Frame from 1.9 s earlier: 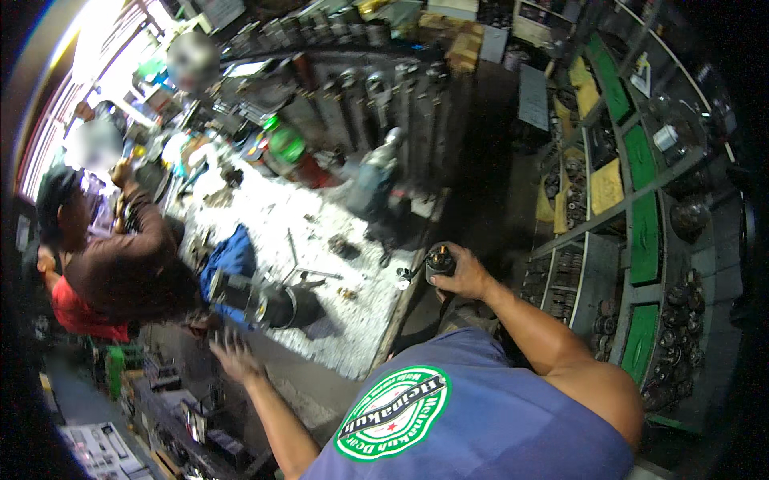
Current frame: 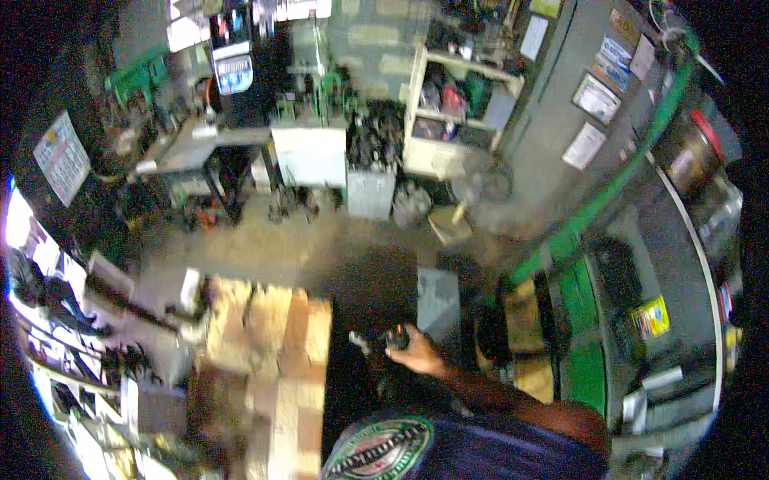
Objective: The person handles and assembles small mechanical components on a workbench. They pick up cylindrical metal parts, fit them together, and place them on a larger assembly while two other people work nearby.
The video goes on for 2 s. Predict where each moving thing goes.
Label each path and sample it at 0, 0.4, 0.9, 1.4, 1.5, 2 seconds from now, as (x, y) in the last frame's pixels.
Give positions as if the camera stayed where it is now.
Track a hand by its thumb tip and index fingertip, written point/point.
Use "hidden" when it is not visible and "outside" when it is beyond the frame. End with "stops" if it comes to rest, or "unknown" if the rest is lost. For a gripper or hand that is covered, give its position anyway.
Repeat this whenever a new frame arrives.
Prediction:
black cylindrical starter solenoid with wire lead: (398, 338) (408, 185) (450, 159) (501, 170) (508, 174) (547, 220)
left hand: (331, 422)/(319, 413) (325, 328)/(316, 321) (359, 189)/(355, 185) (485, 175)/(489, 176) (504, 179)/(506, 179) (542, 223)/(540, 221)
right hand: (386, 353)/(397, 335) (391, 194)/(404, 183) (441, 160)/(452, 156) (493, 164)/(502, 169) (506, 164)/(515, 169) (560, 219)/(569, 236)

